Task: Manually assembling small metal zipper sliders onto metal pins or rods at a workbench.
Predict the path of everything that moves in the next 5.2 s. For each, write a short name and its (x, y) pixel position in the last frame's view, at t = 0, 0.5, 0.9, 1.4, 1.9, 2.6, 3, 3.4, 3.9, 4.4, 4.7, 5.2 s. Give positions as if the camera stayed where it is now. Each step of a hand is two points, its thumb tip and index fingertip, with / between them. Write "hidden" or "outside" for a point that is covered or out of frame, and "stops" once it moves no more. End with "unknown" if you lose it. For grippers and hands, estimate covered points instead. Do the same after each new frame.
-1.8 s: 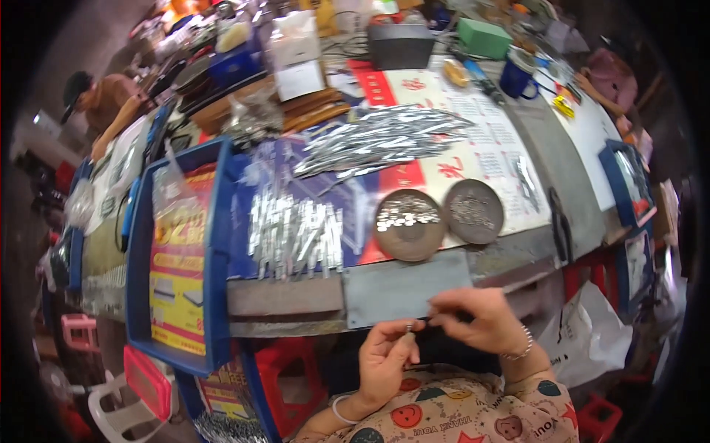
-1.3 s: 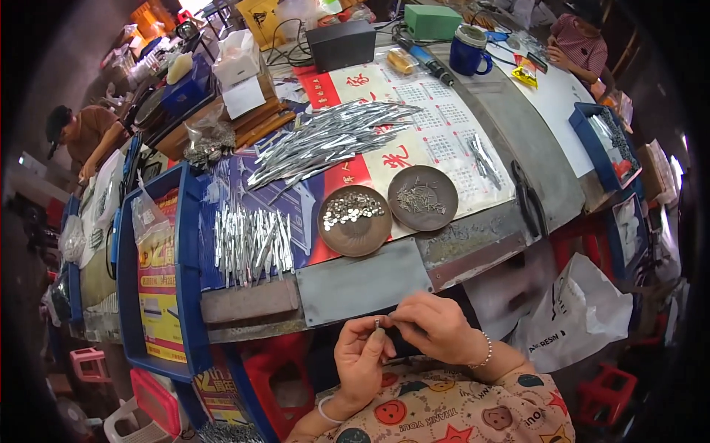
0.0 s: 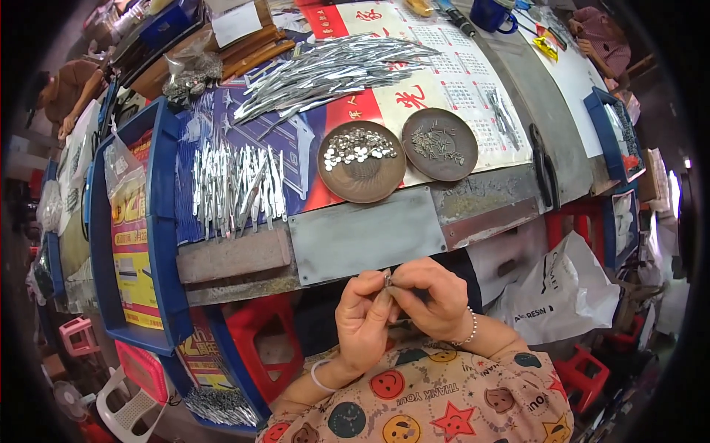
thin silver metal rod: (386, 279) (389, 282) (394, 287) (405, 298) (403, 309) (375, 315) (374, 311) (373, 306) (389, 297) (402, 296) (402, 296) (419, 298)
left hand: (386, 297)/(383, 281) (390, 300)/(383, 286) (392, 305)/(390, 288) (403, 314)/(403, 301) (400, 322)/(399, 309) (378, 328)/(376, 311) (375, 317)/(373, 305) (377, 314)/(372, 298) (391, 306)/(389, 287) (403, 304)/(398, 288) (403, 309)/(399, 290) (417, 308)/(416, 291)
right hand: (395, 288)/(398, 280) (391, 289)/(399, 280) (390, 290)/(403, 287) (403, 291)/(413, 295) (476, 244)/(475, 263) (405, 238)/(399, 217) (407, 244)/(400, 224) (400, 229)/(396, 221) (400, 234)/(395, 221) (401, 231)/(401, 229) (401, 230)/(398, 223) (432, 312)/(436, 304)

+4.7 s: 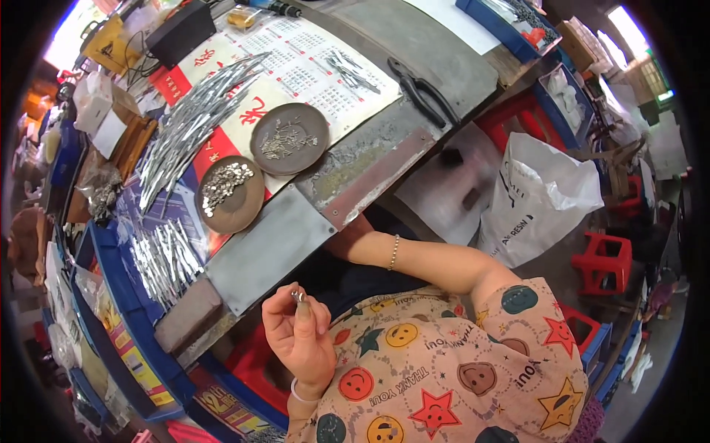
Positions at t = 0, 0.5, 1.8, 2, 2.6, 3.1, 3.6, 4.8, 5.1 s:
thin silver metal rod: (298, 296) (321, 290) (328, 287) (337, 288) (350, 98) hidden hidden hidden hidden
left hand: (305, 307)/(292, 292) (324, 300)/(313, 285) (332, 300)/(322, 296) (338, 299)/(327, 298) (327, 295)/(302, 280) (325, 296)/(316, 284) (312, 305)/(304, 294) (310, 302)/(314, 289) (306, 298)/(313, 283)
right hand: (320, 227)/(317, 222) (346, 296)/(348, 287) (322, 292)/(337, 290) (347, 270)/(336, 285) (336, 84)/(344, 82) (225, 164)/(216, 154) (170, 205)/(162, 204) (290, 140)/(290, 131) (296, 137)/(298, 131)

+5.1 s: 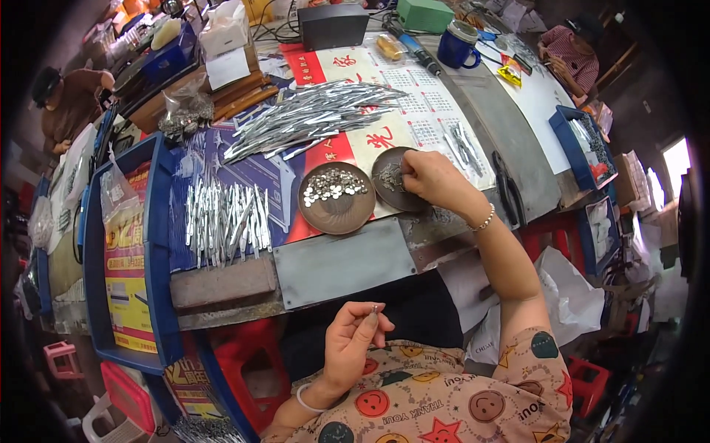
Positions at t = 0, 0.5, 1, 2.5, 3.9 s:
right hand: (409, 178)/(412, 173) (420, 175)/(416, 169) (408, 229)/(404, 220) (384, 320)/(376, 316) (356, 239)/(351, 228)

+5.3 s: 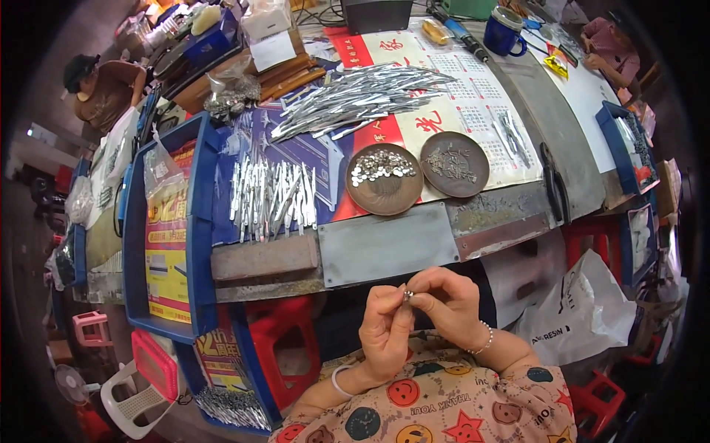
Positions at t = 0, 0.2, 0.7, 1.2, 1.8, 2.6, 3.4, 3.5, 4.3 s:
thin silver metal rod: (407, 296) (418, 296) (424, 299) (436, 318) (419, 313) (411, 314) (425, 307) (426, 307) (531, 162)
left hand: (410, 309)/(406, 294) (416, 310)/(414, 298) (426, 315)/(427, 301) (427, 327)/(431, 313) (417, 323)/(415, 313) (411, 326)/(402, 318) (417, 317)/(413, 314) (417, 316)/(414, 315) (425, 313)/(422, 293)
right hand: (413, 301)/(419, 293) (418, 299)/(424, 295) (424, 298)/(435, 301) (470, 261)/(464, 271) (422, 314)/(447, 282) (404, 320)/(420, 311) (455, 289)/(430, 308) (464, 286)/(429, 304) (529, 138)/(530, 141)

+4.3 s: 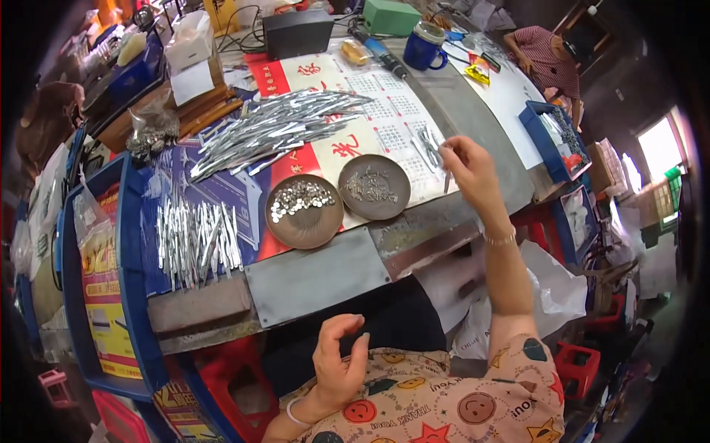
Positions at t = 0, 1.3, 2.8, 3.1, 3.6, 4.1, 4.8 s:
thin silver metal rod: hidden (288, 174) (362, 311) (362, 314) (367, 314) (358, 313) (354, 317)
left hand: (364, 337)/(356, 320) (347, 336)/(346, 319) (365, 329)/(371, 316) (363, 330)/(370, 318) (368, 330)/(375, 318) (355, 321)/(368, 320) (341, 319)/(362, 326)
right hand: (444, 150)/(445, 153) (300, 180)/(281, 168) (383, 186)/(384, 180) (384, 182)/(384, 178) (380, 185)/(380, 179) (376, 267)/(370, 258) (361, 319)/(363, 310)

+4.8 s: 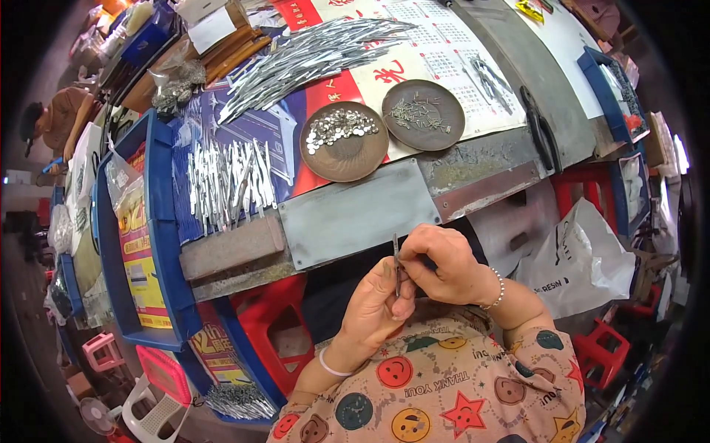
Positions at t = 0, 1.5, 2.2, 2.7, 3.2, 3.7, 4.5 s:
thin silver metal rod: (396, 261) (386, 280) (385, 256) (394, 257) (374, 266) (368, 281) (410, 274)
left hand: (382, 263)/(404, 272) (380, 287)/(392, 274) (382, 272)/(382, 253) (393, 279)/(390, 258) (382, 282)/(372, 270) (375, 296)/(362, 290) (409, 296)/(407, 282)
right hand: (404, 264)/(406, 255) (376, 166)/(372, 156) (401, 271)/(398, 264) (400, 270)/(408, 263) (383, 276)/(383, 265) (374, 292)/(379, 282) (401, 280)/(414, 282)

